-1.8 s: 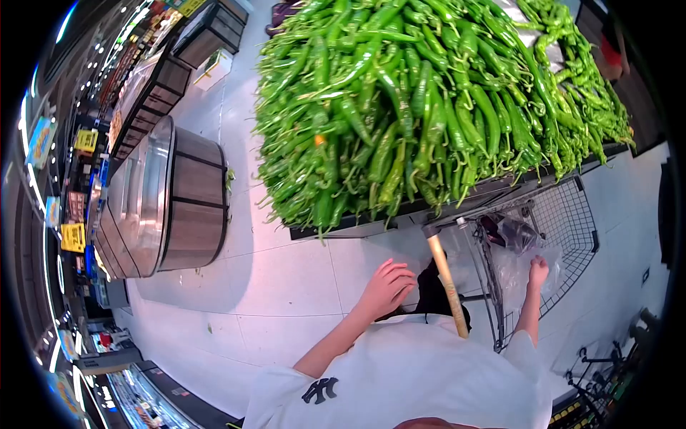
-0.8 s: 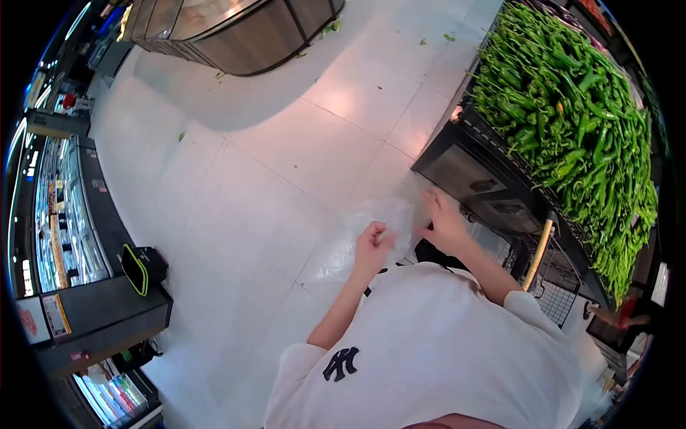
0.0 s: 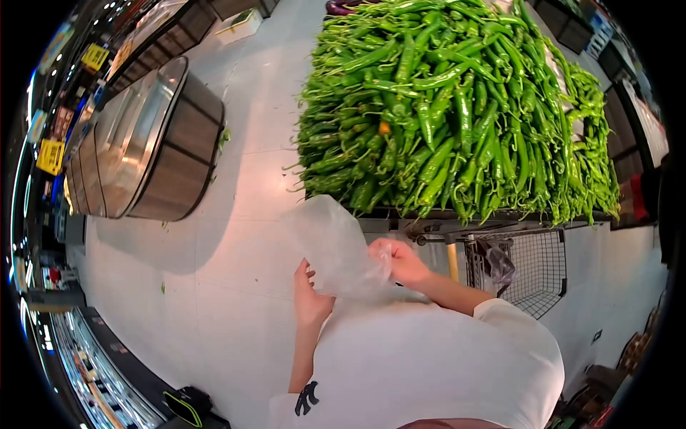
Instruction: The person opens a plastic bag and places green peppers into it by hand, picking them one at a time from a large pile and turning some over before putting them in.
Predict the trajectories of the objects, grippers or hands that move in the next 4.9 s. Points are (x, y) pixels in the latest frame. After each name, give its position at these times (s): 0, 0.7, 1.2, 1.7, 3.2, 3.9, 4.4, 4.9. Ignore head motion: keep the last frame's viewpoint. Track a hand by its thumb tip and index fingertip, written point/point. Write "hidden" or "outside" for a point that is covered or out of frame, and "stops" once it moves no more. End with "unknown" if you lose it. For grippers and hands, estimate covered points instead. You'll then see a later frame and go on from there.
clear plastic bag: (338, 247) (387, 178) (402, 184) (441, 195) (389, 149) stops
long green pepper: (464, 118) (464, 118) (464, 118) (464, 118) (464, 118) (464, 118) (464, 118) (445, 144)
left hand: (333, 281)/(315, 265) (365, 165)/(352, 162) (356, 158)/(354, 148) (397, 210)/(399, 198) (375, 155)/(370, 118) (366, 136)/(368, 125) (407, 192)/(411, 185) (436, 156)/(447, 154)
right hand: (372, 254)/(368, 253) (417, 207)/(444, 162) (451, 175)/(457, 158) (484, 151)/(489, 145) (408, 169)/(411, 128) (447, 142)/(455, 133) (464, 151)/(469, 142) (431, 201)/(439, 187)

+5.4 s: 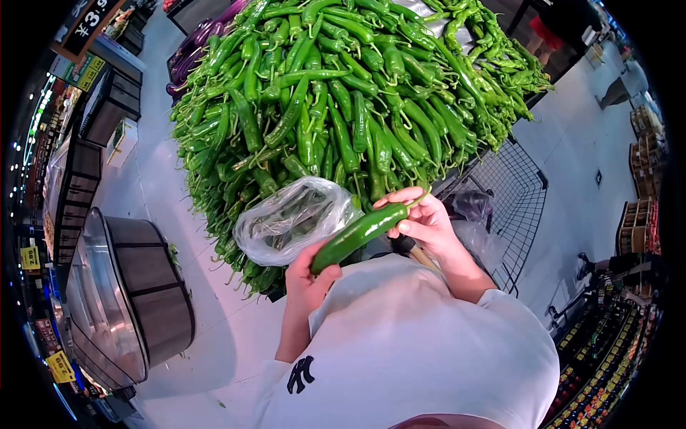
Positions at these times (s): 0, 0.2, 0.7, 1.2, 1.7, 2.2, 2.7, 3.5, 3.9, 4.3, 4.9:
clear plastic bag: (294, 221) (294, 221) (294, 221) (294, 221) (294, 221) (291, 235) (291, 235) (285, 234) (287, 235) (287, 229) (294, 220)
long green pepper: (359, 234) (358, 223) (351, 220) (371, 252) (371, 226) (285, 232) (287, 244) (300, 226) stops
left hand: (339, 268)/(329, 237) (330, 258)/(307, 227) (319, 251)/(304, 231) (323, 264)/(328, 259) (273, 258)/(259, 249) (245, 245)/(216, 235) (239, 239)/(216, 224) (258, 246)/(229, 234) (282, 245)/(265, 233) (270, 244)/(260, 230) (253, 263)/(228, 253)
right hand: (401, 223)/(393, 192) (405, 213)/(400, 191) (399, 235)/(399, 194) (412, 219)/(398, 202) (408, 212)/(404, 196) (303, 229)/(303, 215) (294, 234)/(299, 219) (328, 239)/(325, 205) (318, 234)/(309, 203) (318, 206)/(314, 202) (365, 140)/(371, 133)

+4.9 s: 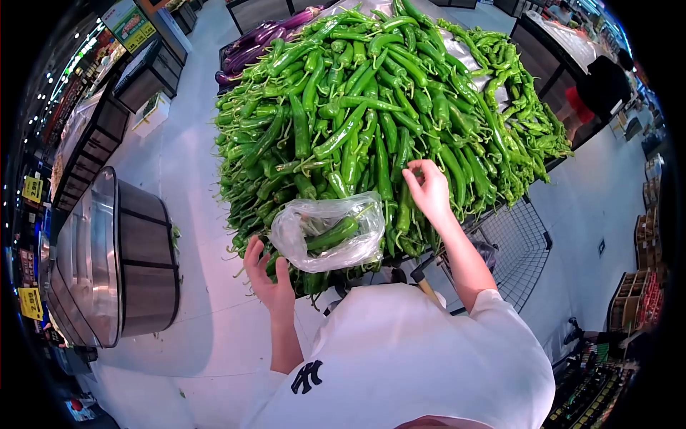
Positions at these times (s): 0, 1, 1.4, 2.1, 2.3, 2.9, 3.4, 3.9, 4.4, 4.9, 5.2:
curved dark green pepper: (401, 156) (359, 257) (372, 273) (376, 260) (374, 259) (377, 243) (375, 215) (327, 239) hidden hidden hidden
left hand: (282, 258)/(260, 243) (334, 265)/(328, 247) (340, 275)/(337, 257) (334, 262)/(348, 268) (330, 262)/(351, 264) (355, 272)/(346, 247) (292, 250)/(250, 231) (295, 257)/(263, 233) (300, 255)/(267, 233) (289, 265)/(257, 247) (341, 285)/(344, 282)
right hand: (406, 172)/(412, 168) (400, 255)/(399, 236) (414, 260)/(408, 249) (394, 258)/(400, 223) (404, 261)/(403, 237) (405, 252)/(397, 250) (404, 226)/(400, 229) (346, 239)/(344, 218) (319, 262)/(311, 243) (381, 221)/(387, 217) (408, 216)/(420, 223)

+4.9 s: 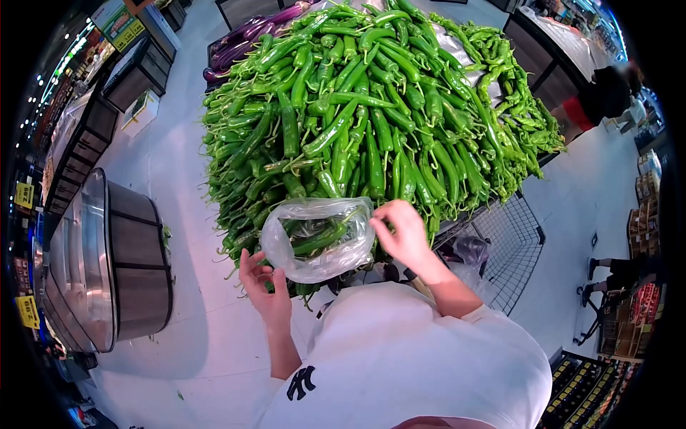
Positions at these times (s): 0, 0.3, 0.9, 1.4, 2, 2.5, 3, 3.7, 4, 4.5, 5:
tapered green pepper: (407, 178) (407, 178) (368, 273) (362, 254) (383, 273) (384, 265) (363, 230) (303, 235) stops
left hand: (280, 268)/(247, 251) (334, 288)/(337, 285) (347, 271)/(345, 242) (341, 273)/(331, 245) (342, 283)/(337, 261) (337, 280)/(354, 284) (287, 263)/(237, 244) (283, 265)/(248, 244) (282, 264)/(248, 242) (300, 299)/(299, 291) (327, 306)/(330, 302)
right hand: (374, 221)/(380, 217) (400, 214)/(413, 221) (429, 271)/(428, 271) (422, 250)/(417, 241) (439, 229)/(430, 246) (432, 261)/(430, 247) (408, 234)/(403, 217) (330, 250)/(331, 222) (328, 252)/(326, 222) (422, 158)/(428, 145) (463, 109)/(464, 102)

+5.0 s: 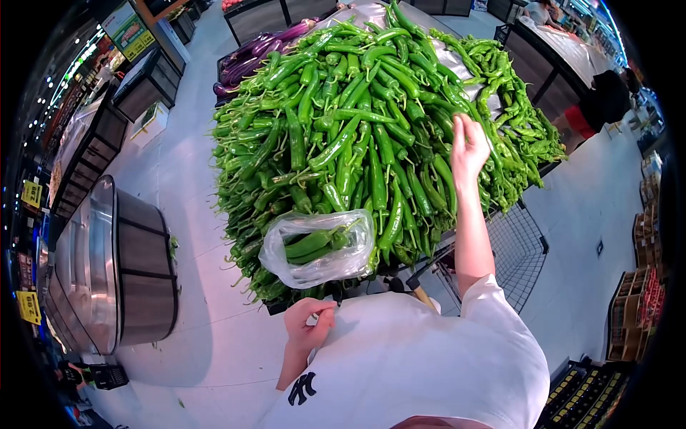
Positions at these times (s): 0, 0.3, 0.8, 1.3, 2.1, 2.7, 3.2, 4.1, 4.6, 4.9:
thick green pepper with a hooked tip: (441, 116) (410, 129) (324, 260) (337, 269) (344, 283) (365, 256) (304, 245) stops
left hand: (329, 310)/(333, 305) (333, 302)/(331, 281) (310, 281)/(295, 251) (325, 285)/(314, 264) (314, 286)/(306, 276) (281, 272)/(259, 254) (264, 251)/(253, 232) (259, 272)/(248, 247) (282, 274)/(258, 244) (279, 283)/(259, 258)
right hand: (458, 122)/(459, 115) (461, 192)/(459, 185) (394, 249)/(389, 242) (383, 282)/(379, 259) (394, 276)/(410, 229) (401, 265)/(405, 236) (328, 249)/(318, 219) (359, 250)/(370, 215) (358, 212)/(349, 208) (407, 199)/(403, 185)

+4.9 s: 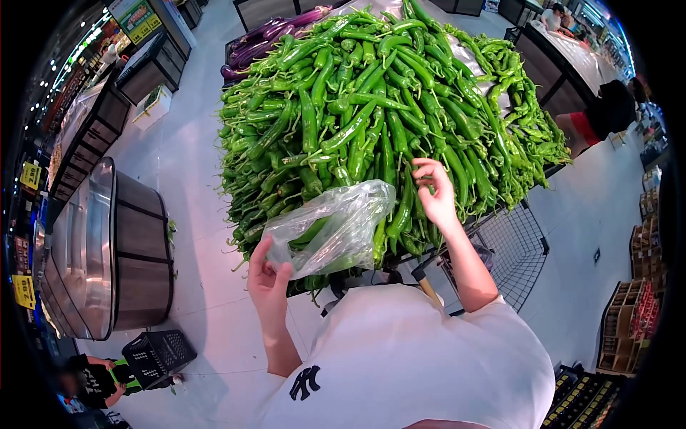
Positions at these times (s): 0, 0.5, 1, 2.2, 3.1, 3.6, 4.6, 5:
clear plastic bag: (329, 230) (327, 228) (327, 228) (327, 228) (327, 228) (327, 228) (327, 236) (315, 225)
large green pepper with a curled stem: hidden hidden (459, 125) (392, 281) (423, 251) (413, 236) (366, 202) (355, 202)
left hand: (287, 266)/(267, 240) (356, 324)/(355, 291) (466, 307)/(462, 289) (300, 276)/(319, 278) (391, 292)/(390, 269) (376, 279)/(375, 249) (286, 236)/(261, 212) (256, 230)/(255, 217)
right hand: (421, 187)/(418, 172) (436, 159)/(446, 159) (486, 143)/(477, 148) (457, 237)/(451, 233) (477, 242)/(475, 229) (468, 229)/(456, 208) (389, 222)/(406, 183) (391, 215)/(399, 193)

